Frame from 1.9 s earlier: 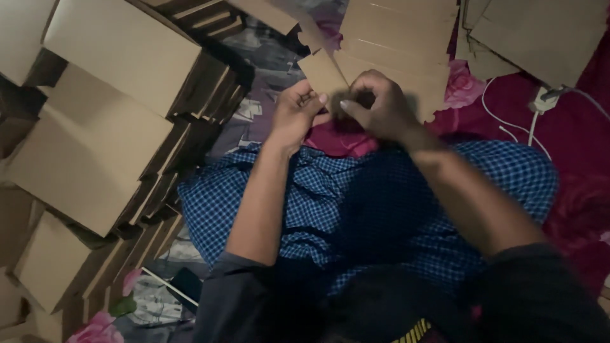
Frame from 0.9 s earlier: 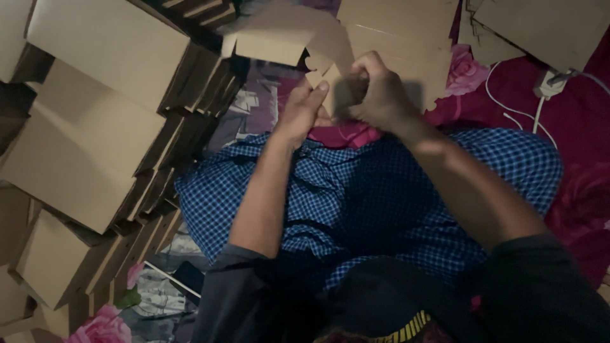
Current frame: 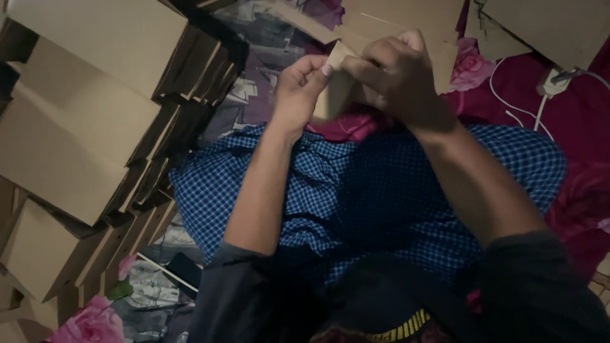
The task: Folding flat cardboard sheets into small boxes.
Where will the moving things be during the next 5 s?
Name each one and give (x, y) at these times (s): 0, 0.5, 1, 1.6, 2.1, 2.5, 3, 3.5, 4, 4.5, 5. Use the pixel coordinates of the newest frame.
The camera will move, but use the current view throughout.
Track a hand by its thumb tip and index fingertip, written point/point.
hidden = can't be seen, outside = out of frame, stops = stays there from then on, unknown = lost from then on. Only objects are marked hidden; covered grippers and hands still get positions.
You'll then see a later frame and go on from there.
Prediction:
brown cardboard folding box: (335, 71) (331, 80) (333, 83) (319, 49) (393, 92) (343, 87) (322, 66) (334, 68) (363, 70) (376, 57) (366, 63)
left hand: (328, 67)/(334, 67) (324, 69)/(329, 81) (330, 69)/(332, 65) (320, 84)/(325, 75) (344, 108)/(349, 123) (338, 79)/(332, 49) (314, 57)/(315, 50) (319, 65)/(315, 38) (345, 74)/(332, 66) (355, 95)/(336, 67) (332, 84)/(329, 80)
right hand: (342, 77)/(346, 61) (350, 81)/(343, 77) (351, 82)/(347, 74) (393, 43)/(391, 29) outside (386, 64)/(352, 41) (340, 89)/(341, 59) (365, 70)/(349, 61) (354, 74)/(369, 57) (356, 65)/(358, 65) (351, 78)/(354, 71)

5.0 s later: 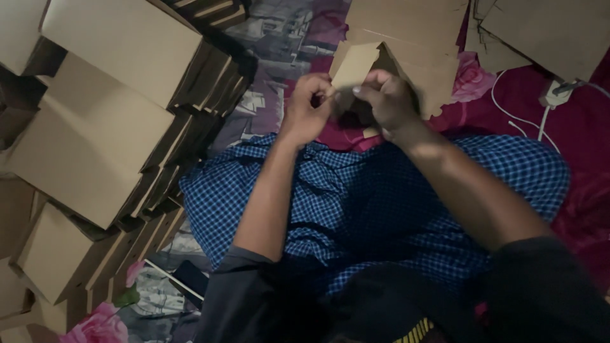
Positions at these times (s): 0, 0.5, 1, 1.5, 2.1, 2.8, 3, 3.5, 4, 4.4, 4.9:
brown cardboard folding box: (367, 76) (367, 77) (360, 82) (343, 83) (332, 84) (360, 78) (363, 79) (363, 80) (356, 83) (350, 82) (355, 86)
left hand: (335, 96)/(332, 92) (336, 99)/(329, 101) (335, 99)/(331, 79) (332, 101)/(329, 56) (329, 96)/(327, 104) (343, 93)/(354, 72) (340, 92)/(352, 84) (346, 95)/(350, 88) (335, 100)/(343, 102) (342, 100)/(332, 65) (347, 99)/(356, 77)
right hand: (353, 90)/(356, 84) (345, 90)/(354, 86) (349, 92)/(354, 83) (373, 101)/(357, 94) (353, 96)/(357, 90) (364, 85)/(356, 87) (361, 85)/(357, 86) (360, 85)/(360, 86) (368, 89)/(363, 78) (363, 90)/(358, 81) (383, 100)/(350, 89)

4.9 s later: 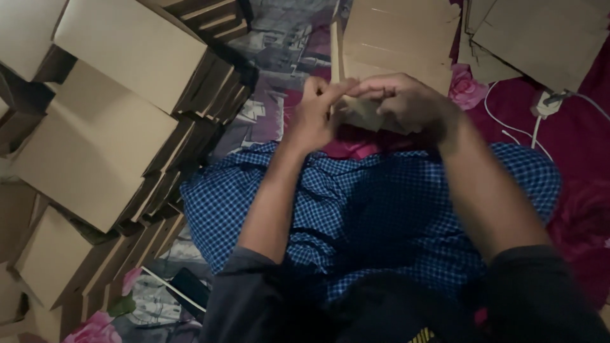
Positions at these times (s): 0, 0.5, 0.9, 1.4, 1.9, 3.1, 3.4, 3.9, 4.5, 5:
brown cardboard folding box: (353, 95) (348, 88) (373, 76) (351, 76) (341, 75) (383, 73) stops
left hand: (345, 108)/(354, 87) (336, 99)/(335, 95) (308, 107)/(306, 105) (331, 88)/(327, 81) (321, 82)/(320, 74) (350, 101)/(345, 77) (349, 107)/(343, 94) (333, 94)/(334, 98) (333, 91)/(331, 94) (329, 85)/(327, 89)
right hand: (380, 109)/(348, 98) (369, 116)/(356, 82) (429, 33)/(454, 14) (377, 74)/(370, 51) (345, 116)/(341, 89) (366, 79)/(373, 70) (360, 91)/(378, 60) (349, 108)/(356, 71) (340, 100)/(353, 65) (340, 97)/(358, 65)

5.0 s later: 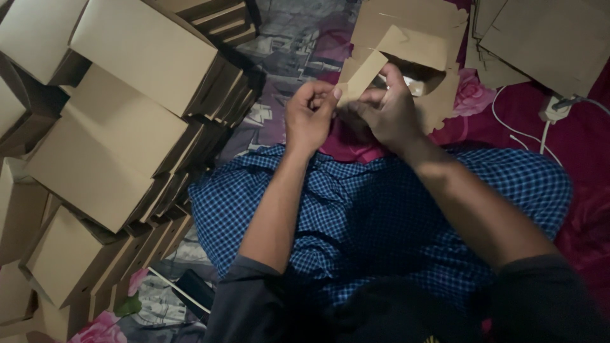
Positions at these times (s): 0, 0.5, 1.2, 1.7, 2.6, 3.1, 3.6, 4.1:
brown cardboard folding box: (389, 76) (379, 78) (354, 99) (333, 114) (342, 84) (332, 79) (332, 75) (331, 74)
left hand: (337, 90)/(335, 94) (366, 109)/(335, 62) (326, 86)/(320, 87) (340, 89)/(343, 93) (347, 104)/(334, 88) (361, 103)/(355, 91) (359, 99)/(351, 82) (360, 98)/(352, 74)
right hand: (348, 102)/(366, 70) (389, 70)/(403, 44) (355, 110)/(380, 65) (363, 94)/(365, 86) (360, 105)/(364, 104) (374, 101)/(377, 100) (374, 104)/(376, 107) (374, 104)/(376, 106)

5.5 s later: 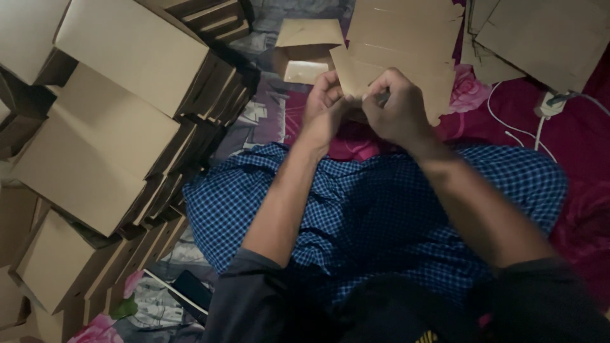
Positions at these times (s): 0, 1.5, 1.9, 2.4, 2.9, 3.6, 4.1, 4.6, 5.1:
brown cardboard folding box: (332, 69) (326, 71) (321, 71) (346, 68) (352, 69) (344, 90) (344, 104) (347, 111) (345, 111)
left hand: (355, 94)/(348, 69) (352, 93)/(349, 79) (358, 104)/(356, 79) (331, 110)/(339, 62) (335, 104)/(320, 54) (304, 87)/(299, 74) (307, 100)/(305, 86) (309, 104)/(314, 95) (309, 103)/(307, 94)
right hand: (371, 94)/(373, 91) (368, 96)/(367, 89) (365, 100)/(355, 87) (350, 105)/(364, 63) (358, 90)/(368, 75) (391, 67)/(403, 51) (387, 81)/(387, 74) (386, 89)/(374, 80) (389, 93)/(380, 78)

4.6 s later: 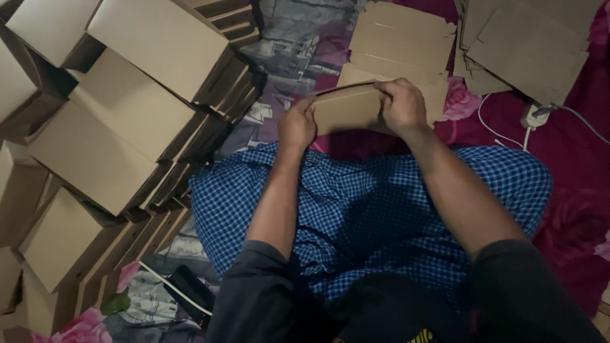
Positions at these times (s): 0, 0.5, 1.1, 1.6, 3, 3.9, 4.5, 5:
brown cardboard folding box: (349, 110) (346, 111) (326, 76) (126, 132) (116, 98) stops
flat die-cut cardboard sheet: (397, 63) (397, 63) (397, 63) (397, 63) (391, 72) (366, 57) (373, 80) (359, 85)
left hand: (312, 105)/(317, 98) (312, 105)/(311, 97) (262, 91)/(272, 79) (301, 126)/(300, 116) (335, 105)/(335, 107) (330, 92)/(337, 81) (364, 99)/(357, 95) (339, 83)/(339, 91)
right hand: (385, 93)/(374, 84) (387, 97)/(380, 83) (391, 80)/(396, 65) (239, 120)/(243, 111) (406, 84)/(408, 76) (393, 87)/(413, 41) (368, 83)/(373, 77) (368, 95)/(372, 87)

